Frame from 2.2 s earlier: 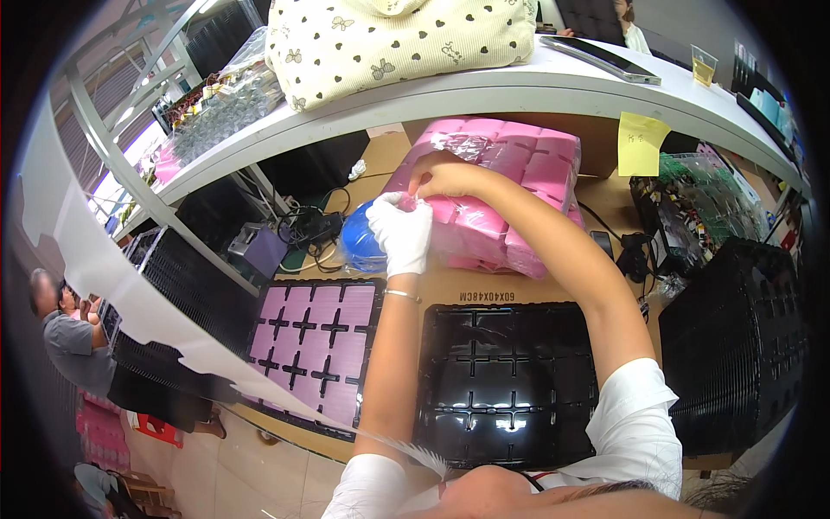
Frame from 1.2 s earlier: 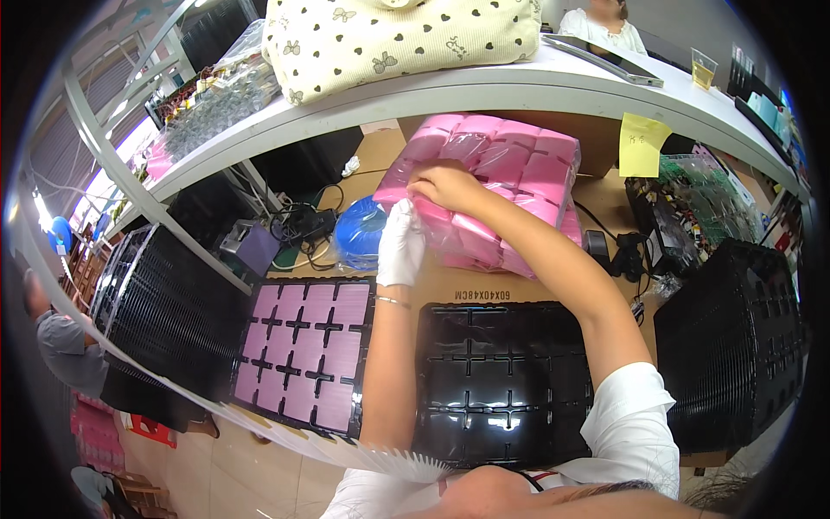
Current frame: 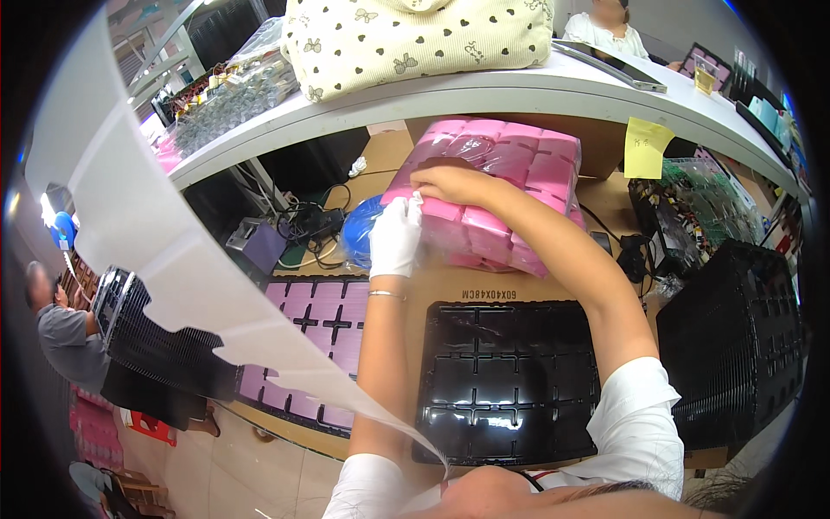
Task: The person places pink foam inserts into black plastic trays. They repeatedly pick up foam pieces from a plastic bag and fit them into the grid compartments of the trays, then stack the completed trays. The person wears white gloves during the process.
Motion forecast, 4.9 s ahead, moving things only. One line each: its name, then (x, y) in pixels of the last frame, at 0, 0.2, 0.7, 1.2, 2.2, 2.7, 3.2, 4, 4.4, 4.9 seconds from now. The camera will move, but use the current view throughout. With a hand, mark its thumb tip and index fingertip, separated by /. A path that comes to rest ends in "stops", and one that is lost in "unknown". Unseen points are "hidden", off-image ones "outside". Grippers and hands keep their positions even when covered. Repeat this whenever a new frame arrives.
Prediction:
left hand: (421, 202)/(409, 213) (414, 205)/(404, 218) (375, 229)/(389, 248) (423, 226)/(410, 235) (463, 229)/(461, 233) (470, 235)/(468, 241) (461, 266)/(457, 261) (473, 271)/(475, 271) (519, 252)/(506, 256) (527, 261)/(520, 271)
right hand: (420, 192)/(420, 187) (417, 186)/(419, 182) (446, 145)/(451, 145) (440, 173)/(447, 170) (432, 215)/(448, 205) (436, 219)/(464, 207) (460, 143)/(456, 165) (481, 142)/(485, 166) (461, 213)/(480, 206) (477, 201)/(499, 204)

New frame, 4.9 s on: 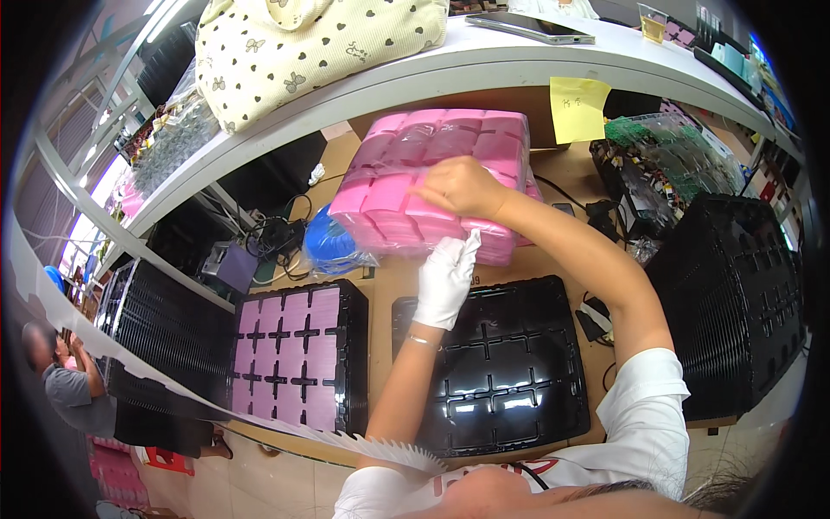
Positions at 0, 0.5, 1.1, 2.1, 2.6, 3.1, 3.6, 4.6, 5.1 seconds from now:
plastic bag of pink foam inserts: (433, 182) (435, 183) (439, 181) (443, 187) (454, 175) (441, 177) (438, 176) (436, 183) (444, 171)
left hand: (477, 247)/(472, 258) (478, 246)/(473, 250) (502, 250)/(498, 248) (502, 281)/(498, 276) (430, 256)/(400, 237) (367, 194)/(345, 199) (364, 209)/(358, 229) (372, 246)/(349, 252) (395, 208)/(371, 198)
right hand: (415, 195)/(440, 193) (422, 164)/(450, 175) (452, 205)/(470, 197) (503, 245)/(497, 218) (520, 204)/(535, 155) (382, 182)/(367, 164) (361, 199)/(355, 198) (492, 179)/(497, 134) (541, 154)/(531, 148)

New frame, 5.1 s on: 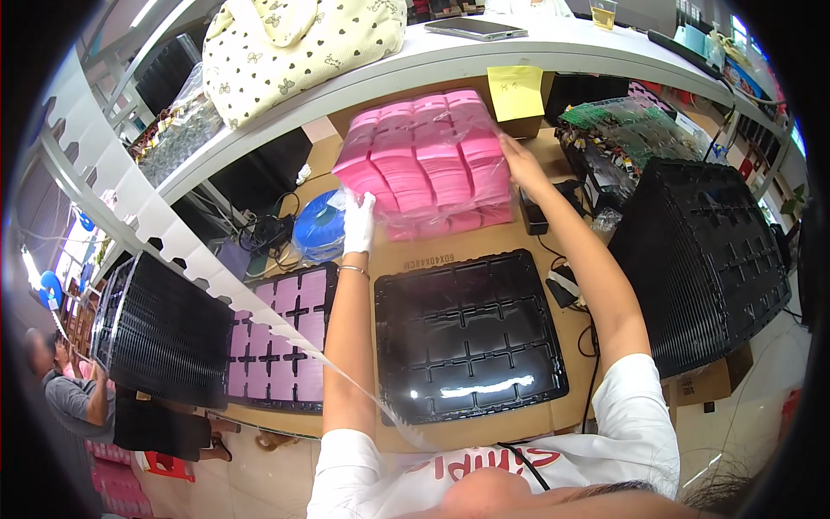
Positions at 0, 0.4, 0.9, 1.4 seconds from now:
plastic bag of pink foam inserts: (423, 158) (443, 158) stops
left hand: (380, 193)/(359, 186) (343, 197)/(364, 193) (371, 215)/(383, 215) (346, 208)/(348, 208)
right hand: (508, 138)/(501, 135) (531, 164)/(512, 170) (511, 175)/(502, 184) (540, 160)/(539, 161)

